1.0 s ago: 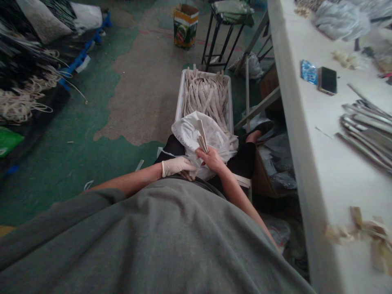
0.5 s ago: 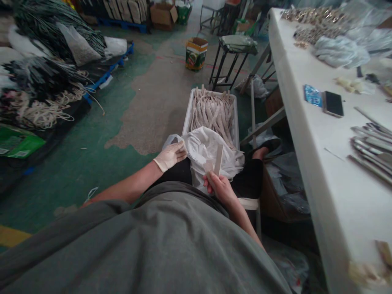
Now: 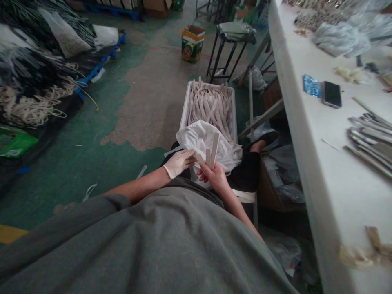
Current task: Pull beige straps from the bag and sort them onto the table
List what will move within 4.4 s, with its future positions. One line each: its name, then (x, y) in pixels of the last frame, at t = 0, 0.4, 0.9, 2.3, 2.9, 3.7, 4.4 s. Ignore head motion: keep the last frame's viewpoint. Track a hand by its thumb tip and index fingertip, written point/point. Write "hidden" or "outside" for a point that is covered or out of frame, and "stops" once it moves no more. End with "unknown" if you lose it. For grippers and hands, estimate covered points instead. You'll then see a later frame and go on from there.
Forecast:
bunch of beige straps: (214, 153) (211, 153) (208, 151) (206, 146) (213, 160) (200, 160) (193, 156)
beige strap in white sleeve: (195, 156) (195, 156) (196, 156) (193, 151) (194, 155) (179, 150) (184, 154)
left hand: (195, 149)/(193, 152) (197, 151)/(194, 152) (197, 152)/(195, 154) (191, 144)/(191, 148) (190, 146)/(191, 151) (181, 149)/(185, 150) (188, 152)/(188, 153)
right hand: (200, 163)/(202, 167) (199, 161)/(202, 166) (198, 162)/(201, 166) (200, 157)/(203, 165) (204, 166)/(210, 178) (196, 164)/(204, 174) (196, 162)/(200, 170)

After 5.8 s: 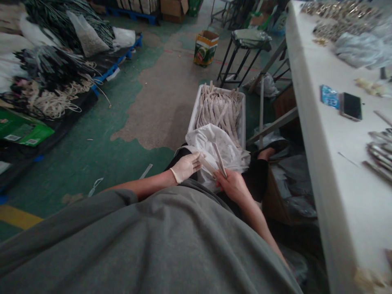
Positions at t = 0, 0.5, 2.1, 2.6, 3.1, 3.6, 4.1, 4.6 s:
bunch of beige straps: (220, 162) (207, 168) (336, 155) (281, 198) (257, 161) (256, 170) (226, 181) (259, 148)
beige strap in white sleeve: (206, 166) (197, 164) (259, 168) (232, 161) hidden hidden hidden hidden
beige strap in white sleeve: hidden hidden hidden hidden hidden (220, 168) (213, 165) (213, 174)
left hand: (200, 154)/(203, 155) (205, 163)/(209, 164) (237, 183)/(233, 188) (227, 110)/(228, 118) (217, 143)/(213, 139) (213, 139)/(210, 141) (207, 168)/(206, 169) (185, 169)/(189, 166)
right hand: (211, 169)/(214, 182) (211, 170)/(204, 165) (298, 157)/(281, 153) (269, 197)/(264, 199) (249, 163)/(244, 166) (243, 173)/(233, 174) (228, 154)/(222, 157) (234, 151)/(231, 154)

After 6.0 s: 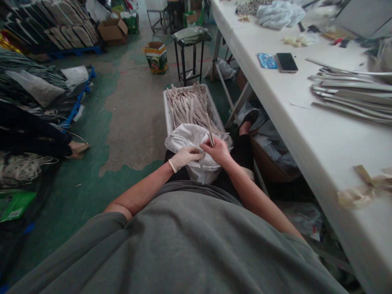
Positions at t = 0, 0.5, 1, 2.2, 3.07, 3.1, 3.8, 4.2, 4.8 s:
bunch of beige straps: (211, 133) (205, 139) (205, 133) (202, 157) (195, 150) (195, 150) (198, 149) (195, 148) (197, 155)
beige strap in white sleeve: (202, 157) (204, 162) (204, 161) (165, 154) (181, 157) (181, 157) (193, 158) (189, 159) (186, 161)
left hand: (207, 157)/(203, 156) (209, 167)/(206, 165) (210, 174)/(206, 175) (178, 147)/(181, 152) (192, 154)/(195, 164) (193, 154)/(195, 164) (187, 149)/(189, 154) (188, 151)/(192, 155) (175, 151)/(179, 154)
right hand: (201, 145)/(204, 148) (201, 147)/(205, 150) (204, 142)/(208, 145) (203, 163)/(202, 178) (188, 162)/(194, 168) (188, 162)/(194, 168) (202, 160)/(206, 167) (198, 159)/(203, 167) (197, 166)/(204, 175)

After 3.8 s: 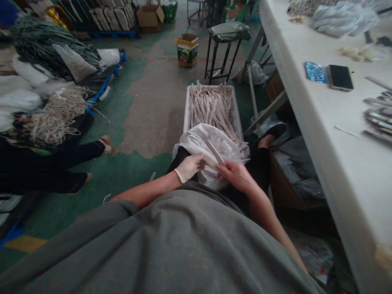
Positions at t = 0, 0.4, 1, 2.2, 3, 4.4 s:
bunch of beige straps: (216, 154) (213, 152) (213, 160) (211, 161) (226, 169) (296, 186)
beige strap in white sleeve: (208, 162) (204, 162) (200, 162) (202, 164) (209, 165) (214, 191)
left hand: (204, 152)/(204, 156) (205, 154)/(207, 159) (190, 150)/(194, 154) (202, 155)/(202, 156) (197, 151)/(197, 151) (190, 130)/(196, 131)
right hand: (217, 167)/(220, 175) (213, 165)/(216, 174) (211, 171)/(215, 181) (212, 171)/(217, 182) (222, 178)/(219, 181) (266, 188)/(259, 186)

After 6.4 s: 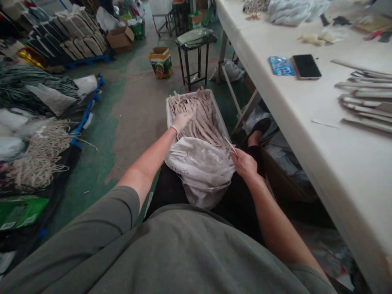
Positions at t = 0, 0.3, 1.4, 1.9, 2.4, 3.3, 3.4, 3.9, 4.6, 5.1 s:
bunch of beige straps: (232, 148) (231, 183) (217, 184) (270, 180) (234, 177) (210, 191) (212, 190) (209, 187) (202, 182) (189, 183)
thin white sleeve: hidden hidden (192, 189) (197, 160) (206, 178) (196, 177) (196, 178) (193, 174) (178, 169) (157, 172)
left hand: (195, 114)/(193, 116) (199, 156)/(195, 154) (170, 206)/(168, 207) (150, 147)/(151, 148) (200, 166)/(198, 173) (199, 167)/(197, 171) (199, 169)/(198, 171) (197, 166)/(194, 171) (189, 168)/(188, 170) (182, 173)/(189, 173)
right hand: (231, 152)/(231, 149) (234, 183)/(231, 179) (212, 161)/(211, 165) (248, 175)/(248, 179) (218, 180)/(218, 183) (212, 199)/(209, 213) (212, 198)/(208, 210) (209, 195)/(206, 207) (208, 195)/(204, 179) (196, 185)/(194, 167)

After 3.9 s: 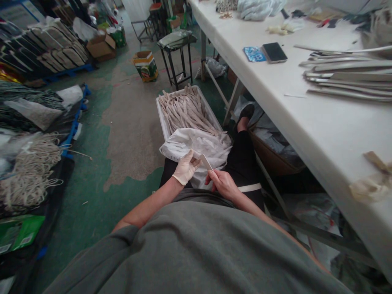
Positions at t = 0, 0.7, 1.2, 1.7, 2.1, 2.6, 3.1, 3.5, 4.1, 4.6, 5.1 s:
bunch of beige straps: (208, 165) (200, 161) (189, 161) (185, 158) (183, 158) (190, 159) (196, 154) (203, 161) (206, 193) (199, 168) (218, 178)
thin white sleeve: (191, 157) (178, 153) (159, 157) (153, 162) (147, 157) (148, 158) (162, 157) (169, 162) (179, 169) (197, 160) (211, 177)
left hand: (194, 149)/(192, 154) (187, 150)/(187, 153) (181, 152)/(187, 154) (169, 150)/(174, 151) (169, 150)/(176, 151) (171, 150)/(179, 149) (179, 149)/(182, 151) (186, 159)/(194, 159) (164, 137)/(174, 135) (200, 149)/(208, 150) (226, 172)/(222, 182)
right hand: (208, 171)/(207, 183) (207, 169)/(202, 158) (195, 161)/(192, 148) (188, 162)/(188, 146) (186, 161)/(186, 146) (194, 161)/(193, 149) unknown

